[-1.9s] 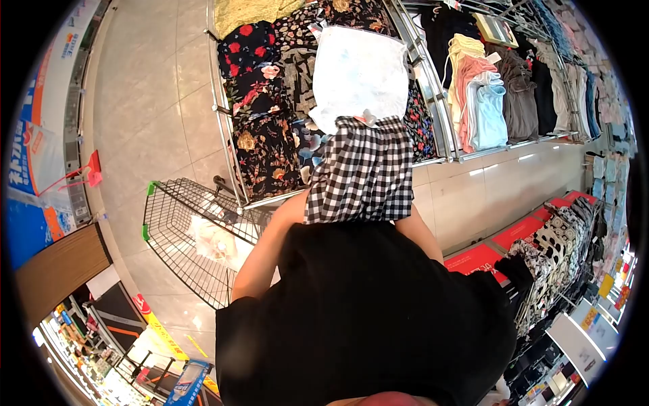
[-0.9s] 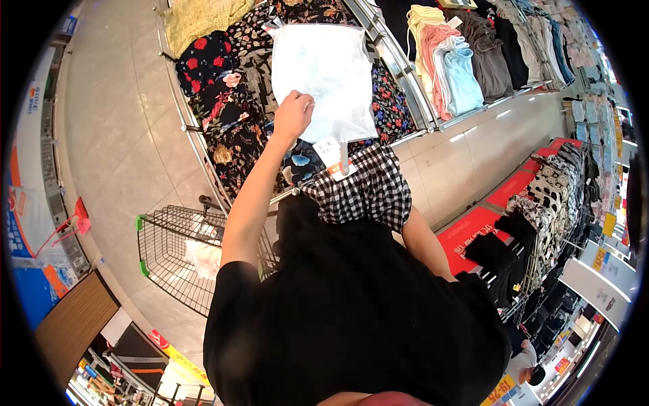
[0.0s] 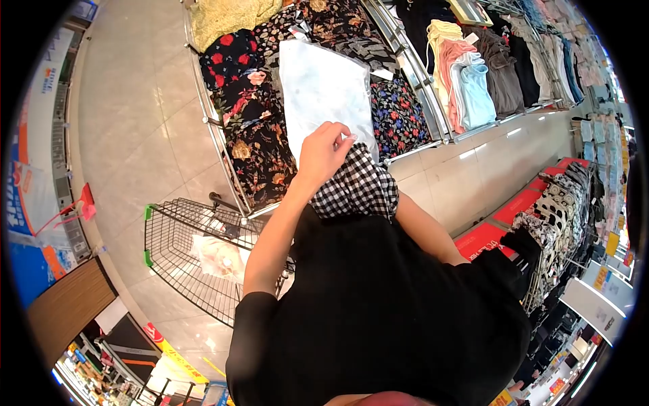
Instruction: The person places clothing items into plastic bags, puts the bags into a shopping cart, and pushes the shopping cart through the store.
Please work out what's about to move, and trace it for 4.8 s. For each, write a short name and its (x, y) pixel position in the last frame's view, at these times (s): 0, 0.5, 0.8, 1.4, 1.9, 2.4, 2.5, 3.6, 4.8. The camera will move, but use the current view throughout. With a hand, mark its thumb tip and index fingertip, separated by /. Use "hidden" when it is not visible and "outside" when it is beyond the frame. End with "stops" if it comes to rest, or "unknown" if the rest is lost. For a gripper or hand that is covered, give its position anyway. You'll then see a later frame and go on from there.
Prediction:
black-and-white checkered shorts: hidden hidden hidden (347, 112) (339, 126) (315, 117) (315, 117) (317, 124) (304, 162)
translucent white plastic bag: (327, 101) (319, 92) (317, 126) (326, 86) (365, 95) (344, 105) (341, 107) (335, 129) (328, 170)
left hand: (351, 139)/(347, 134) (324, 169)/(327, 162) (369, 179)/(371, 174) (334, 165)/(335, 158) (390, 165)/(394, 159) (369, 166)/(368, 158) (370, 168)/(367, 159) (356, 182)/(357, 185) (349, 236)/(352, 237)

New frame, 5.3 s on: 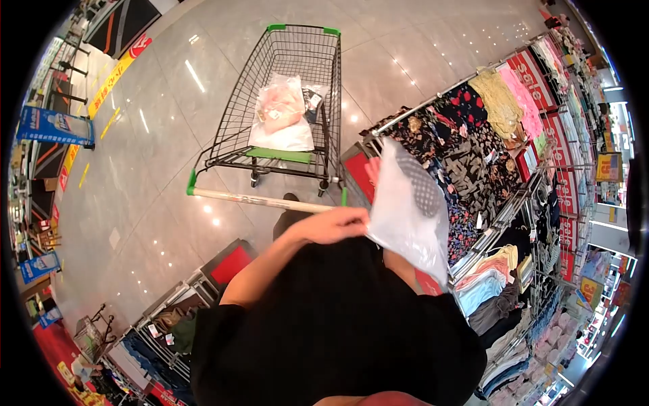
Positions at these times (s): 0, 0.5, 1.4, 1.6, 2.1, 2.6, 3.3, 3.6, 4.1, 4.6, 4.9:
black-and-white checkered shorts: (418, 183) (413, 202) (283, 71) (278, 72) (275, 69) (299, 46) (366, 7) outside outside outside outside
translucent white plastic bag: (409, 213) (366, 205) (282, 83) (275, 89) (273, 86) (292, 62) (357, 14) (373, 4) outside outside outside
wire shopping cart with green corners: (281, 117) (281, 117) (284, 109) (284, 108) (288, 106) (302, 85) (344, 43) (361, 30) (390, 14) (421, 9) (442, 12)
left hand: (368, 230)/(364, 231) (264, 188)/(268, 190) (221, 169)/(220, 170) (230, 176)/(226, 185) (228, 166)/(226, 175) (237, 121)/(233, 128) (273, 40)/(267, 44) (294, 15)/(287, 19) outside outside outside
right hand: (411, 165)/(399, 153) (402, 120)/(391, 112) (330, 166)/(327, 169) (313, 199)/(319, 202) (308, 189)/(319, 201) (312, 154)/(325, 171) (326, 75)/(331, 90) (339, 46)/(341, 60) (369, 12)/(370, 22) outside/(407, 5) outside/(430, 4)

